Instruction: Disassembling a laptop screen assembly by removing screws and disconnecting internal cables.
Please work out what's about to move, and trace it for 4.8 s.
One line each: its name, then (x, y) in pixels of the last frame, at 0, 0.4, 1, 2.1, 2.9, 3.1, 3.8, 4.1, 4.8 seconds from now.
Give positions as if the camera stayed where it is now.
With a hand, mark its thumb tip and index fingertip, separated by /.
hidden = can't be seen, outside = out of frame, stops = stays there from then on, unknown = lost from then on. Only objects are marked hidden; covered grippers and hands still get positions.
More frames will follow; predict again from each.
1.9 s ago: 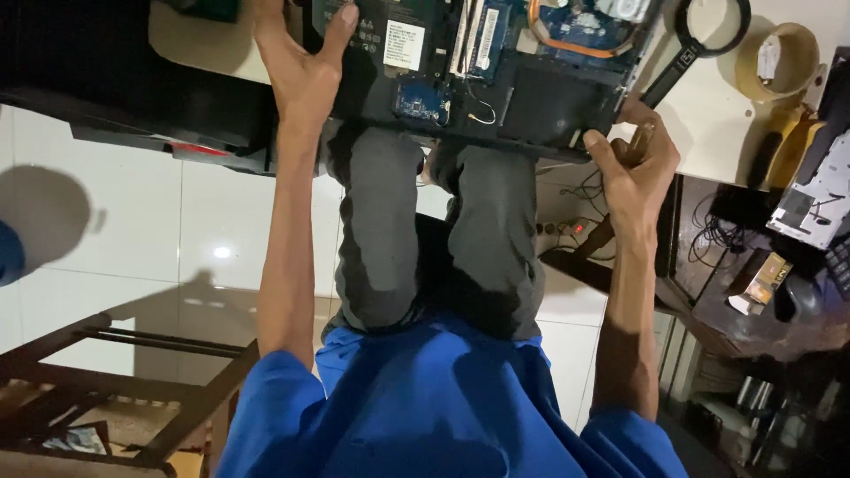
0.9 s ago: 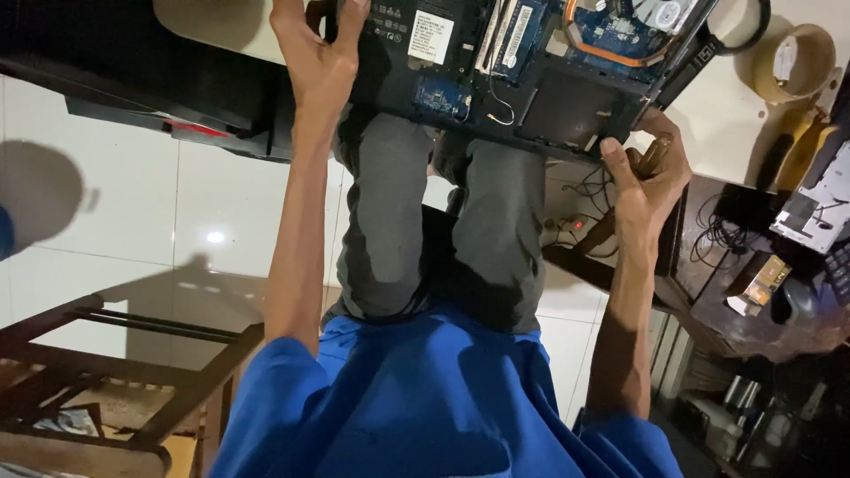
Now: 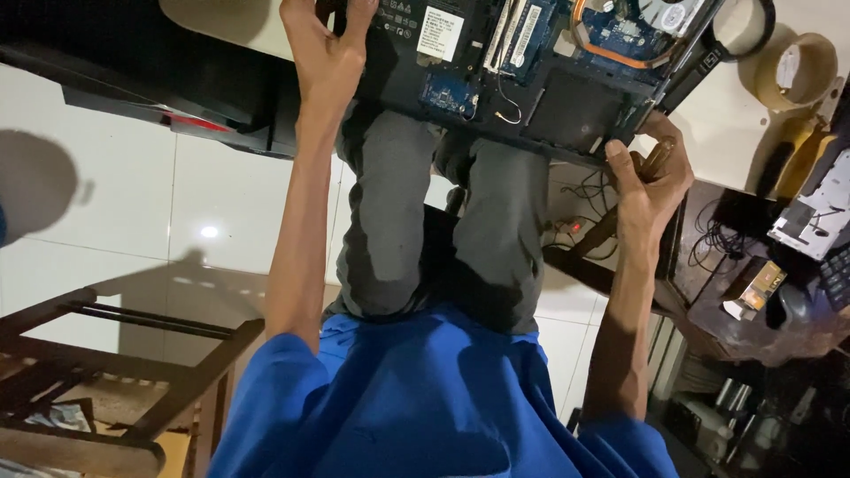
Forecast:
black laptop with open underside: (511, 27) (511, 23) (502, 20) (510, 28) (494, 12) (472, 11) outside outside outside
black magnifying glass: (724, 48) (724, 48) (724, 48) (724, 48) (724, 48) (724, 48) (724, 48) (724, 48) (742, 35)
amber-handled screwdriver: (655, 159) (658, 153) (651, 152) (633, 188) (660, 162) (646, 129) (648, 103) hidden hidden
right hand: (613, 138)/(634, 119) (614, 136)/(633, 111) (611, 133)/(621, 128) (597, 160)/(625, 142) (611, 141)/(634, 103) (605, 117)/(624, 91) (605, 95)/(613, 103) (683, 53)/(738, 17) (735, 65)/(709, 66)

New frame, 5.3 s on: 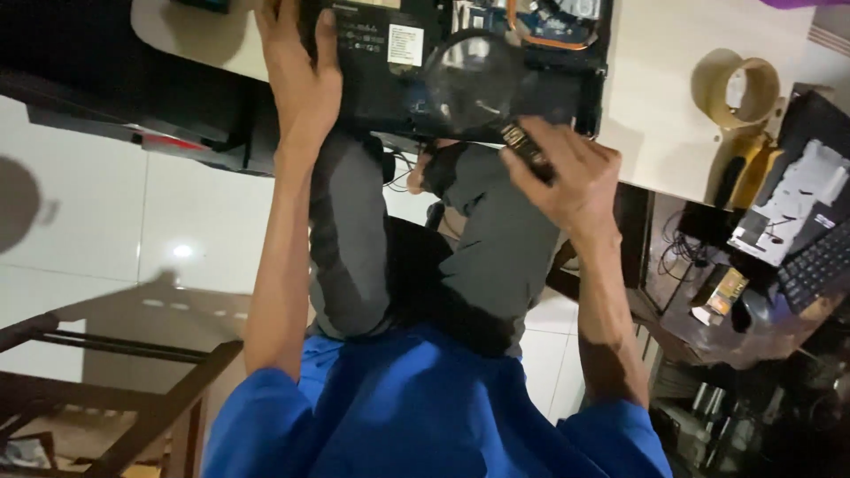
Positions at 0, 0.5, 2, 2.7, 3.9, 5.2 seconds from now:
black laptop with open underside: (452, 33) (453, 35) (467, 31) (474, 26) (443, 48) (444, 44)
black magnifying glass: (494, 109) (474, 122) (643, 77) stops
amber-handled screwdriver: hidden hidden hidden (541, 130) (420, 221) (455, 116)
left hand: (324, 14)/outside (330, 18)/outside (429, 171)/(392, 132) (388, 158)/(374, 123) (341, 45)/(324, 10) (341, 40)/outside
right hand: (508, 145)/(526, 121) (490, 158)/(505, 134) (544, 63)/(554, 70) (518, 150)/(540, 129) (411, 223)/(408, 193) (433, 111)/(432, 87)

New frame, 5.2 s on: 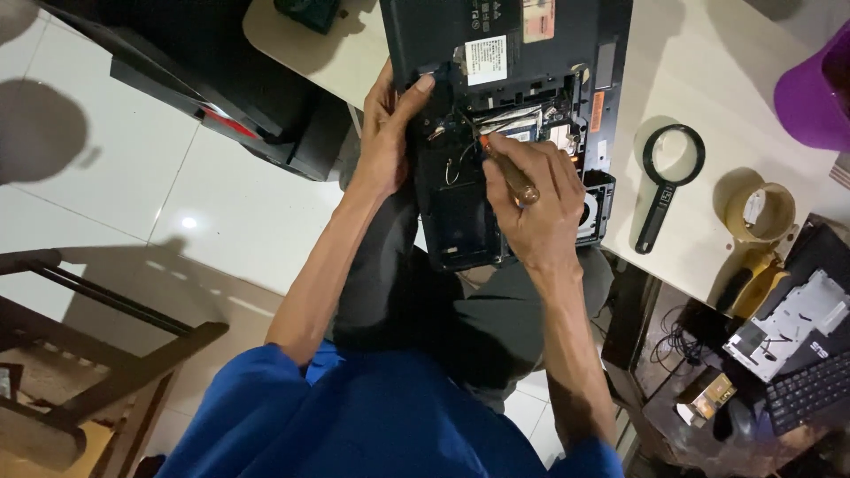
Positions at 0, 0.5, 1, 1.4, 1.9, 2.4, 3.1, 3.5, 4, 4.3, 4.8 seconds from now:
black laptop with open underside: (511, 106) (512, 105) (509, 116) (508, 120) (508, 112) (513, 111) (513, 122) (505, 119) (519, 133) stops
amber-handled screwdriver: (509, 170) (511, 107) hidden hidden hidden hidden hidden (492, 53) (507, 84) (519, 68) (514, 83)
left hand: (428, 84)/(430, 47) (430, 85)/(438, 53) (441, 80)/(444, 55) (447, 74)/(447, 54) (450, 74)/(452, 58) (453, 77)/(454, 61) (450, 96)/(410, 116) (450, 90)/(410, 97) (483, 98)/(495, 98) stops
right hand: (491, 160)/(496, 141) (471, 106)/(485, 104) (478, 84)/(526, 97) (480, 89)/(505, 92) (500, 86)/(523, 72) (508, 76)/(520, 85) (488, 91)/(501, 78) (467, 74)/(483, 33) (496, 66)/(508, 43) (504, 65)/(521, 39) (497, 67)/(503, 50)

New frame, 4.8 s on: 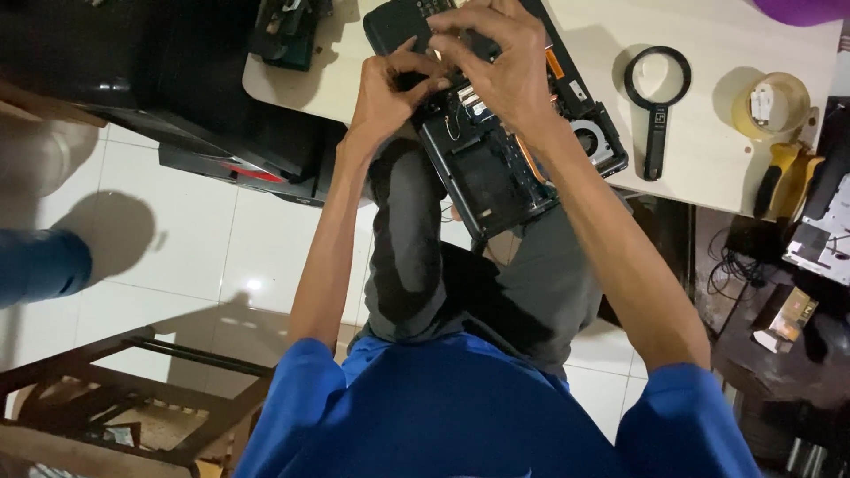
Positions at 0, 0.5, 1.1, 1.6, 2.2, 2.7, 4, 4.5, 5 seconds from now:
amber-handled screwdriver: (452, 46) (444, 41) (445, 39) (442, 39) (442, 39) (446, 34) (443, 26) stops

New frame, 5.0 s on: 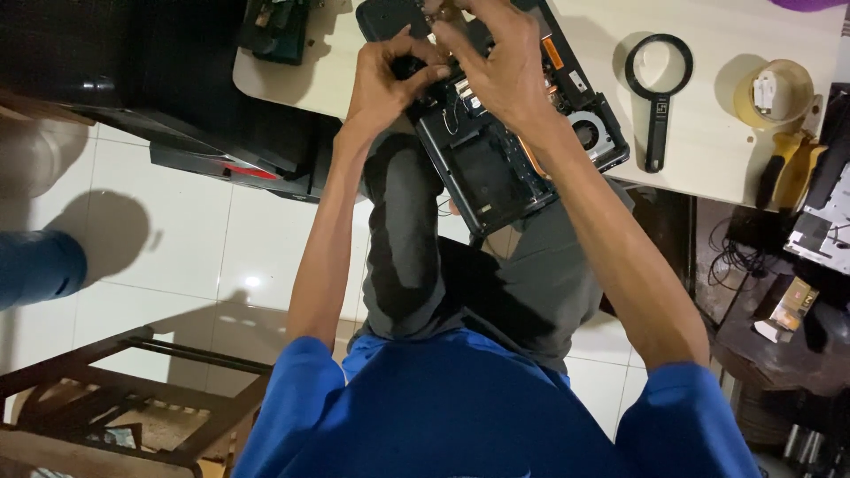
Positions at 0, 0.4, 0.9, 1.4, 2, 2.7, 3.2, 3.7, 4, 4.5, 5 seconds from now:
amber-handled screwdriver: (441, 16) (439, 24) (447, 32) (453, 22) (455, 22) (478, 35) (517, 15) (576, 29) (693, 124) (664, 246) (665, 236)
left hand: (448, 66)/(443, 67) (448, 66)/(445, 68) (451, 67)/(446, 71) (450, 63)/(445, 68) (451, 66)/(445, 68) (417, 51)/(441, 42) (433, 53)/(446, 44) (487, 55)/(480, 59) (604, 45)/(603, 45) (775, 86)/(766, 86) (651, 73)/(667, 62)
right hand: (438, 24)/(436, 8) (428, 32)/(426, 5) (432, 32)/(424, 5) (436, 32)/outside (441, 34)/outside (448, 41)/(452, 21) (518, 15)/outside (599, 18)/(581, 14) (713, 120)/(678, 105) (695, 241)/(664, 219) (685, 225)/(663, 223)

